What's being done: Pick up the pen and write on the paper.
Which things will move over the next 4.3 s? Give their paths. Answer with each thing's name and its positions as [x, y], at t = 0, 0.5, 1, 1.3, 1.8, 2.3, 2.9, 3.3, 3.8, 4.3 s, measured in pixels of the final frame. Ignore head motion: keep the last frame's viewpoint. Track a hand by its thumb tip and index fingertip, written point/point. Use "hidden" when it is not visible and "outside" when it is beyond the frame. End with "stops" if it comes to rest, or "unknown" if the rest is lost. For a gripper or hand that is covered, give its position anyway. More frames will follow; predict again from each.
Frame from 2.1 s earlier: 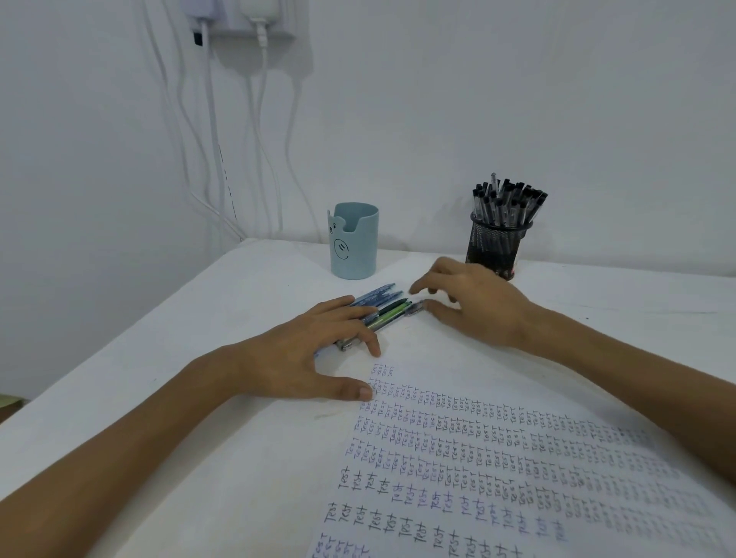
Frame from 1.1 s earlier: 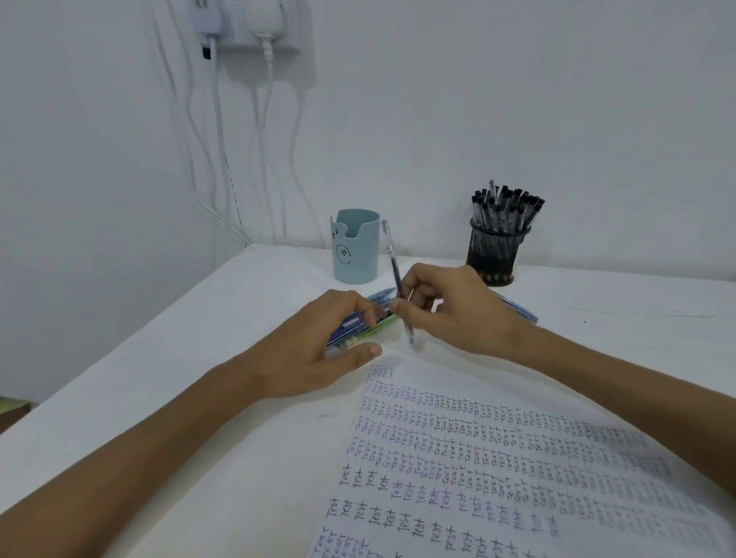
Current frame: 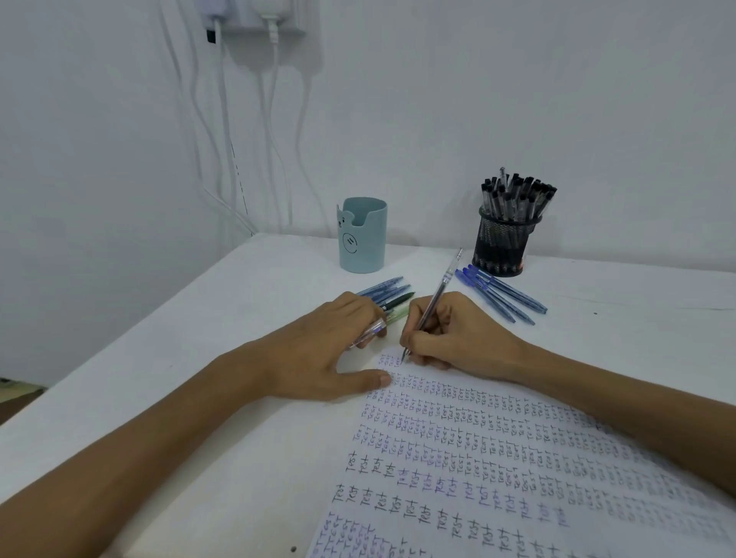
clear pen with dark refill: [434, 303] [432, 307] [432, 305] [432, 304] [433, 303] [448, 286] [439, 290] [432, 303] [433, 272] [487, 296]
clear pen cap: [369, 334] [370, 331] [370, 330] [370, 330] [370, 331] [372, 332] [380, 329] [386, 329] [425, 327] [506, 321]
left hand: [391, 375]/[374, 343] [390, 374]/[366, 347] [391, 376]/[364, 348] [390, 376]/[367, 347] [389, 376]/[369, 345] [391, 355]/[369, 346] [383, 334]/[373, 343] [389, 329]/[379, 339] [385, 320]/[380, 325] [387, 344]/[372, 342]
right hand: [405, 340]/[408, 346] [404, 344]/[405, 351] [409, 345]/[410, 349] [409, 344]/[410, 349] [406, 339]/[411, 346] [412, 313]/[416, 322] [406, 306]/[407, 314] [398, 324]/[391, 322] [414, 282]/[415, 294] [479, 285]/[486, 279]

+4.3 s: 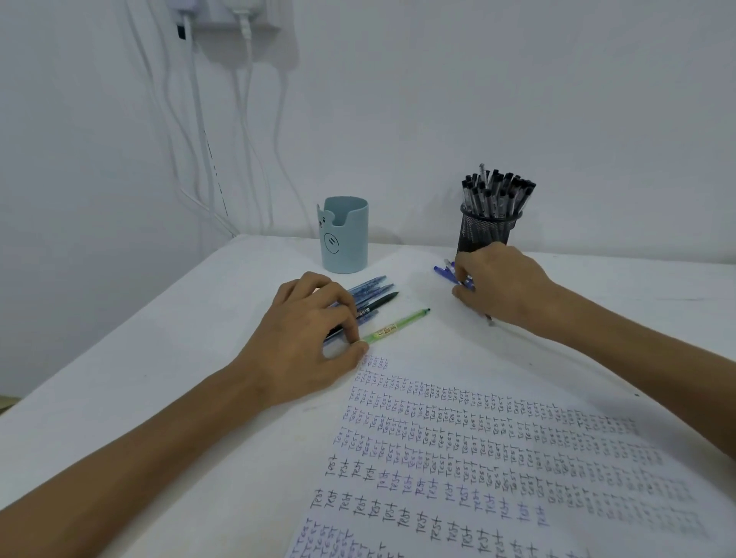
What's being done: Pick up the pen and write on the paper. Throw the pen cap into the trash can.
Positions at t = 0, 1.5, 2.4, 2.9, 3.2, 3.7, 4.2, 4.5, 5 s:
light green pen: [393, 327] [410, 312] [413, 307] [418, 293] [439, 287] hidden hidden outside hidden
left hand: [368, 346]/[354, 344] [374, 377]/[375, 352] [373, 376]/[376, 352] [374, 376]/[375, 352] [396, 346]/[397, 333] outside unknown
right hand: [461, 283]/[469, 276] [386, 347]/[391, 352] [390, 342]/[399, 348] [393, 317]/[401, 327] [424, 282]/[440, 337] outside unknown

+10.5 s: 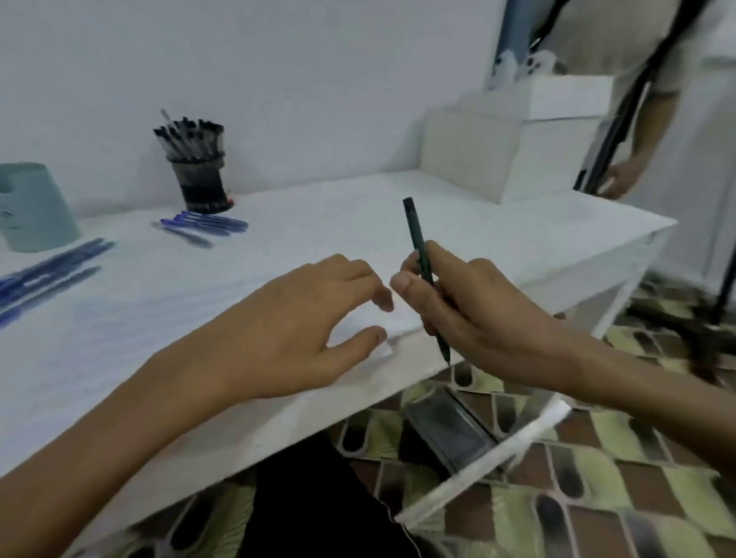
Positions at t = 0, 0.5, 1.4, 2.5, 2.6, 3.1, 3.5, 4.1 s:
dark green pen: [427, 276] [724, 548] hidden hidden hidden hidden hidden hidden
blue ballpoint pen: [46, 297] [46, 297] [46, 297] [46, 297] [46, 297] [9, 275] [77, 221] [93, 204]
left hand: [384, 327]/[395, 306] outside/[643, 555] outside [57, 277]/[73, 279] [4, 260]/[24, 267] outside/[12, 266] [41, 295]/[48, 287] [80, 318]/[82, 295]
right hand: [398, 278]/[404, 296] [688, 536]/outside outside [111, 241]/[108, 239] [88, 249]/[78, 243] [75, 264]/[74, 257] [78, 239]/[150, 232] [94, 198]/[96, 247]

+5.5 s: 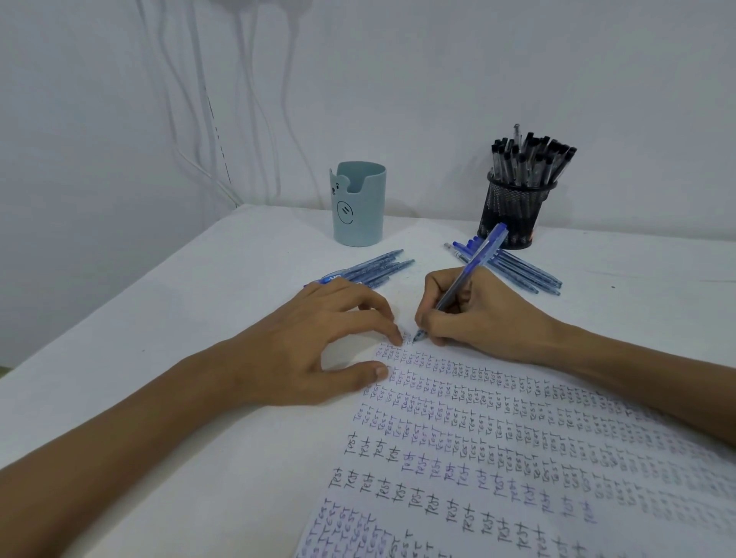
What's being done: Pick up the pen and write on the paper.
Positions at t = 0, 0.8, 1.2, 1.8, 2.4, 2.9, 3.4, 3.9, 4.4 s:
blue ballpoint pen: [461, 282] [463, 278] [463, 277] [463, 265] [502, 245] [501, 273] hidden hidden hidden
blue ballpoint pen: hidden hidden hidden hidden hidden hidden hidden [358, 298] [383, 295]
left hand: [387, 364]/[400, 339] [386, 366]/[400, 339] [387, 366]/[401, 340] [386, 366]/[400, 341] [384, 366]/[400, 341] [384, 365]/[400, 341] [385, 366]/[397, 337] [356, 323]/[356, 318] [354, 318]/[354, 296]
right hand: [419, 323]/[426, 326] [418, 319]/[428, 324] [419, 317]/[428, 322] [427, 263]/[424, 270] [468, 210]/[472, 251] [475, 248]/[493, 247] [420, 258]/[409, 247] [385, 288]/[385, 283] [411, 279]/[399, 271]

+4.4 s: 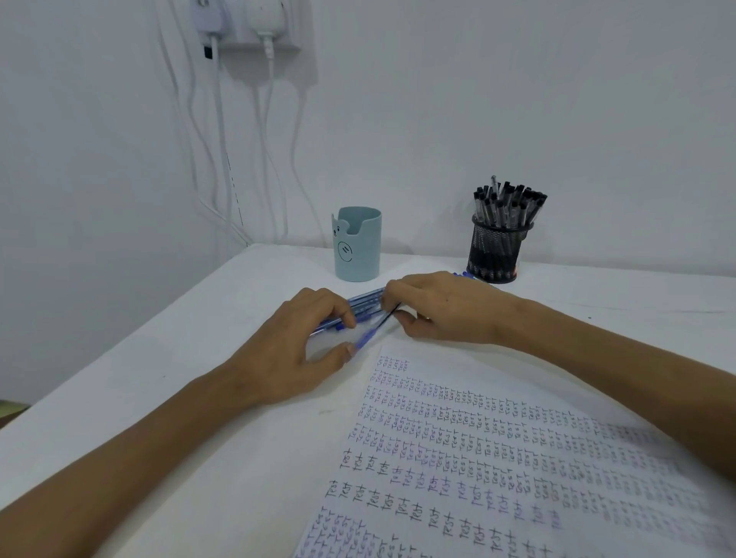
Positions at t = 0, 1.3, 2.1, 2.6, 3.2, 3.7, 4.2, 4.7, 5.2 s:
blue ballpoint pen: [377, 326] [445, 297] [442, 310] [442, 307] [443, 307] [455, 295] [464, 279] [461, 284] [471, 285]
blue ballpoint pen: hidden [383, 312] [383, 312] [383, 312] [383, 312] [383, 312] [383, 312] [368, 322] [372, 326]
left hand: [351, 346]/[351, 327] [370, 416]/[386, 362] [370, 415]/[384, 364] [371, 417]/[385, 365] [370, 417]/[386, 364] [370, 415]/[386, 365] [353, 349]/[359, 332] [346, 341]/[347, 338] [341, 341]/[344, 332]
right hand: [403, 312]/[393, 305] [410, 327]/[413, 332] [411, 347]/[416, 349] [412, 343]/[419, 348] [413, 340]/[421, 347] [419, 301]/[425, 327] [450, 249]/[442, 280] [445, 258]/[435, 282] [446, 257]/[444, 287]

